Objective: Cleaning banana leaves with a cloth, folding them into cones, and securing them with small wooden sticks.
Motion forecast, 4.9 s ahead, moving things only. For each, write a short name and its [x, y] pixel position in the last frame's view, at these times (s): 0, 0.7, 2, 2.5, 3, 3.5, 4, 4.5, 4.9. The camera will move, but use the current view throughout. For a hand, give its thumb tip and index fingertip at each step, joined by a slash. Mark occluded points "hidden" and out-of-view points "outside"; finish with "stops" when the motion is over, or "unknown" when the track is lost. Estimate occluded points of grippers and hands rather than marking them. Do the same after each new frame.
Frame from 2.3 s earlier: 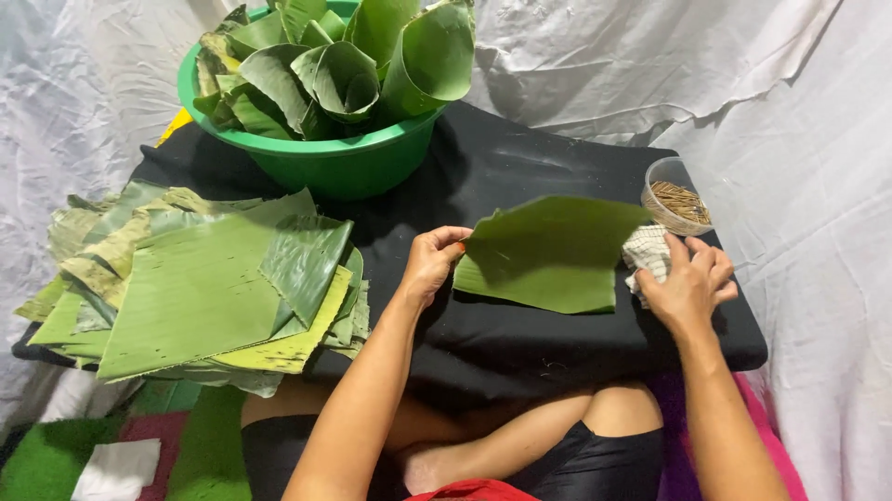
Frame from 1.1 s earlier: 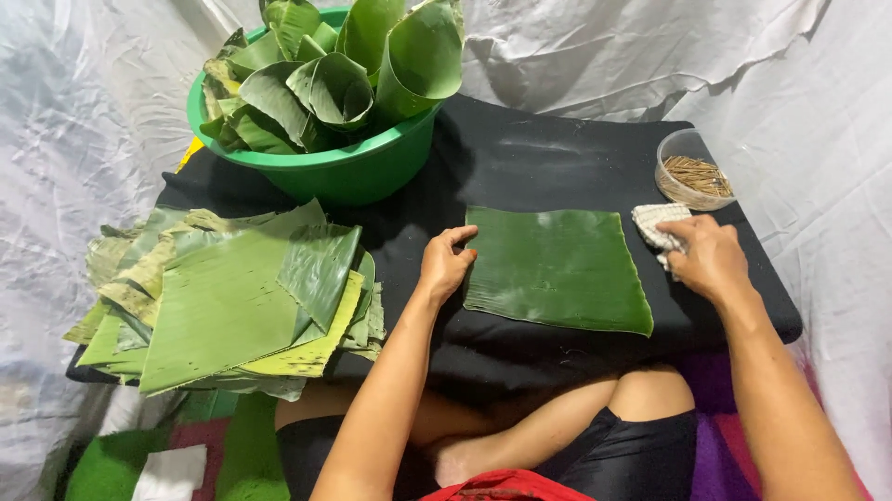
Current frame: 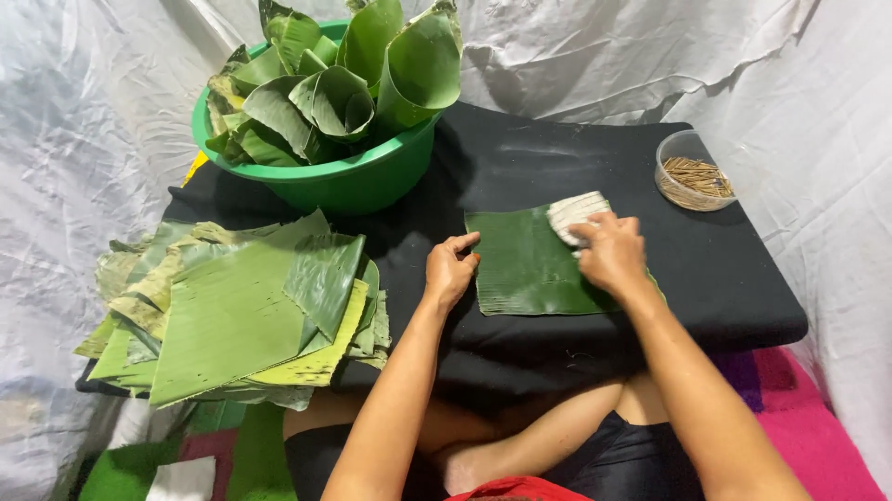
white checkered cloth: [577, 217] [601, 238] [597, 205] [562, 225] [526, 250] [576, 246] [608, 228] [534, 221] [610, 217]
right hand: [591, 253]/[573, 235] [615, 276]/[596, 256] [606, 241]/[589, 223] [575, 263]/[553, 241] [544, 290]/[517, 269] [583, 287]/[562, 263] [613, 266]/[594, 244] [535, 258]/[514, 242] [596, 254]/[582, 235]

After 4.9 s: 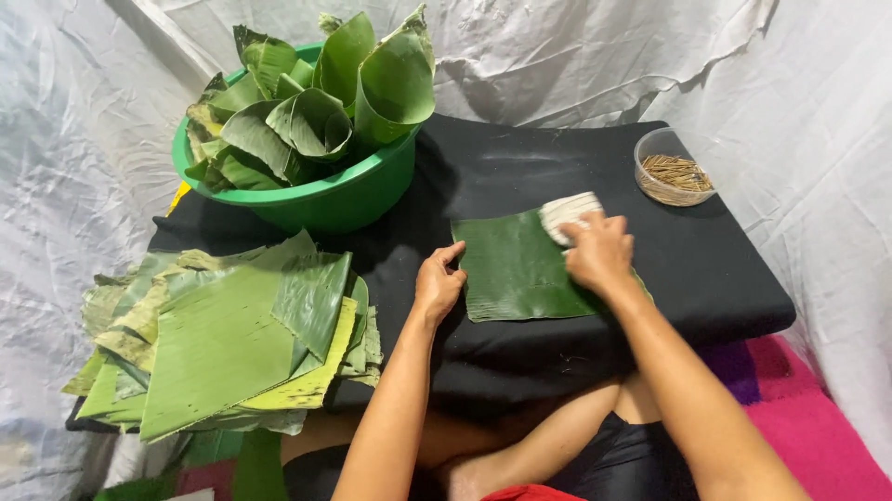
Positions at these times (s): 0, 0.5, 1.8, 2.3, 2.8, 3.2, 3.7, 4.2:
green banana leaf piece: [535, 266] [535, 266] [513, 238] [521, 242] [538, 256] [552, 291] [528, 295] [531, 279]
white checkered cloth: [570, 217] [561, 238] [672, 254] stops
left hand: [462, 278]/[464, 245] [464, 278]/[464, 245] [451, 263]/[420, 210] [460, 252]/[459, 243] [453, 273]/[469, 257] [476, 278]/[484, 269] [471, 263]/[480, 252] [480, 261]/[479, 230]
right hand: [578, 253]/[562, 234] [577, 277]/[555, 256] [602, 227]/[616, 173] [610, 217]/[610, 206] [633, 201]/[605, 206] [611, 257]/[609, 206] [578, 236]/[570, 198] [613, 245]/[599, 218]

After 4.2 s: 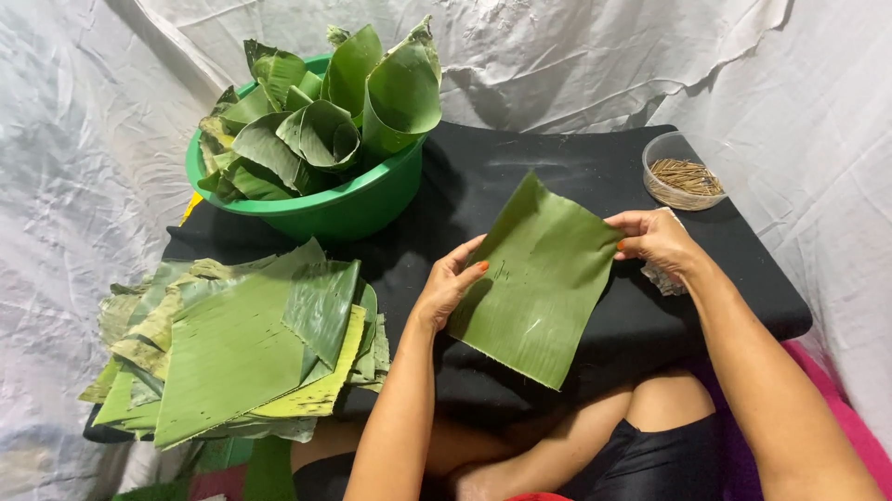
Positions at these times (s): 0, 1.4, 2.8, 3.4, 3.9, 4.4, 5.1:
green banana leaf piece: [535, 281] [522, 304] [532, 285] [559, 283] [562, 278] [565, 278] [554, 284]
left hand: [487, 266]/[485, 236] [478, 277]/[495, 250] [482, 265]/[480, 240] [485, 282]/[497, 257] stops
right hand: [620, 249]/[605, 222] [554, 257]/[549, 248] [575, 265]/[576, 241] [587, 258]/[587, 243] [593, 245]/[582, 217] [581, 272]/[573, 247] [580, 271]/[566, 232]

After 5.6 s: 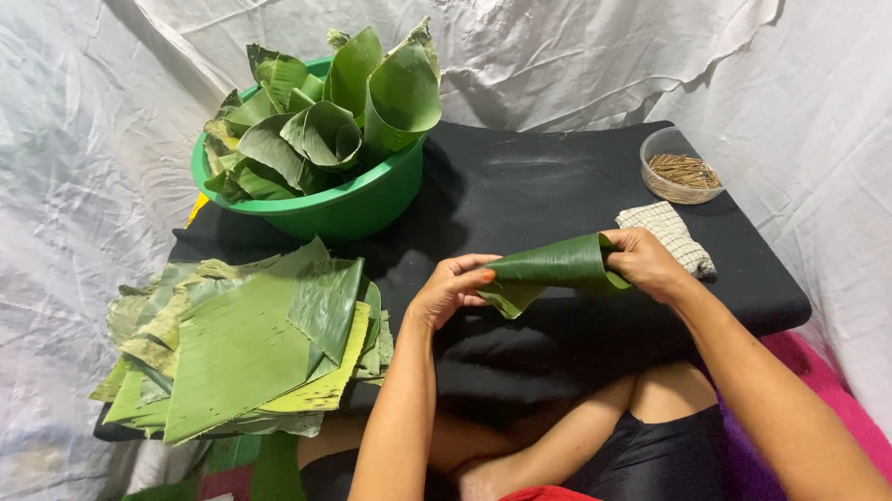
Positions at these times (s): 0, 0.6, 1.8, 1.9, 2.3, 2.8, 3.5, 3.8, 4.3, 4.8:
green banana leaf piece: [552, 267] [545, 278] [510, 212] [513, 216] [502, 253] [499, 266] [520, 229] [539, 209] [560, 198] [554, 191]
left hand: [494, 274]/[498, 259] [506, 296]/[516, 276] [500, 279]/[504, 233] [497, 275]/[502, 233] [471, 244]/[437, 214] [476, 245]/[472, 243] [496, 224]/[472, 194] [530, 231]/[492, 171] [576, 222]/[532, 156] [573, 222]/[521, 146]
right hand: [599, 268]/[584, 250] [570, 241]/[533, 244] [506, 266]/[527, 213] [511, 268]/[531, 215] [525, 286]/[524, 237] [526, 303]/[518, 262] [564, 280]/[562, 260] [561, 279]/[567, 267] [575, 262]/[583, 251] [584, 238]/[585, 208]

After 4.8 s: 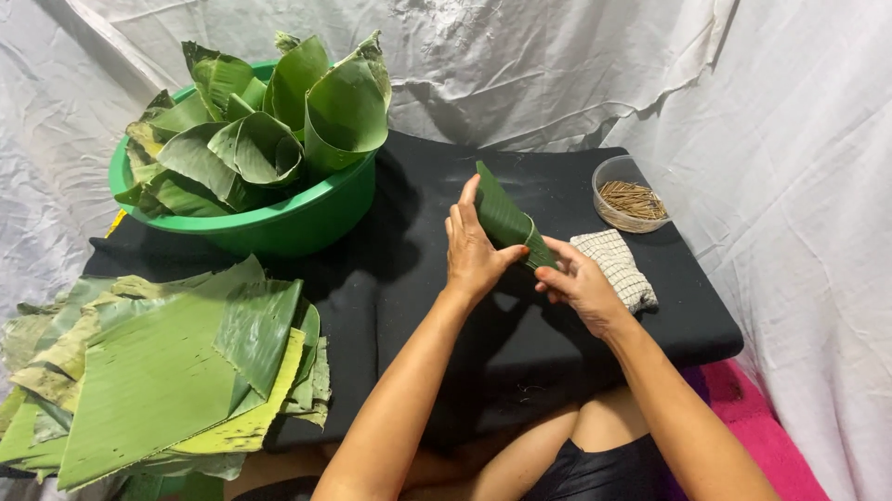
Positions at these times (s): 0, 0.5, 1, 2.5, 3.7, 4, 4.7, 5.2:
green banana leaf piece: [507, 223] [519, 204] [542, 172] [560, 177] [560, 176] [556, 174] [535, 170] [518, 195]
left hand: [525, 254]/[475, 176] [553, 245]/[531, 241] [560, 204]/[544, 204] [557, 200]/[548, 199] [558, 203]/[545, 193] [553, 204]/[541, 191] [514, 231]/[504, 200] [496, 248]/[490, 223]
right hand: [535, 272]/[539, 239] [551, 258]/[557, 229] [586, 242]/[591, 228] [621, 205]/[608, 195] [635, 205]/[629, 197] [628, 194]/[625, 179] [540, 252]/[535, 239] [523, 261]/[522, 251]

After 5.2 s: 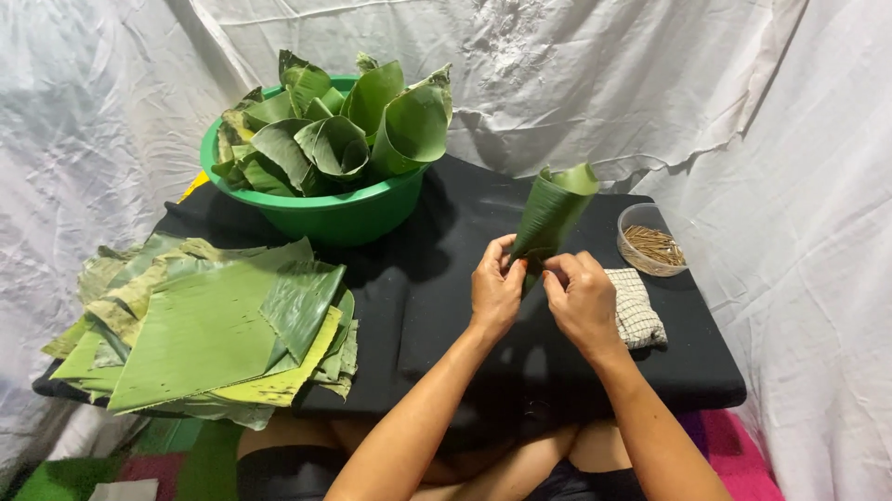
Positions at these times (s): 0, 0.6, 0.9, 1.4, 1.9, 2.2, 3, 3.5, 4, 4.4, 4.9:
green banana leaf piece: [549, 217] [523, 228] [521, 228] [521, 228] [546, 229] [537, 229] [542, 235] [539, 238] [547, 240] [535, 237] [533, 272]
small wooden stick: [541, 270] [545, 256] [528, 268] [527, 272] [528, 270] [529, 268] [525, 273] [522, 275] [523, 269] [523, 265] hidden
left hand: [521, 262]/[519, 239] [508, 261]/[497, 242] [501, 261]/[495, 238] [508, 263]/[499, 241] [516, 267]/[519, 246] [509, 260]/[514, 251] [511, 267]/[518, 258] [508, 268]/[515, 259] [516, 272]/[523, 260] [514, 277]/[510, 258] [478, 316]/[488, 266]
right hand: [545, 277]/[545, 268] [545, 260]/[552, 239] [533, 277]/[533, 270] [538, 282]/[534, 282] [530, 274]/[530, 277] [533, 276]/[531, 271] [523, 280]/[524, 271] [520, 283]/[521, 272] [524, 279]/[526, 274] [537, 268]/[551, 266] [595, 230]/[554, 226]

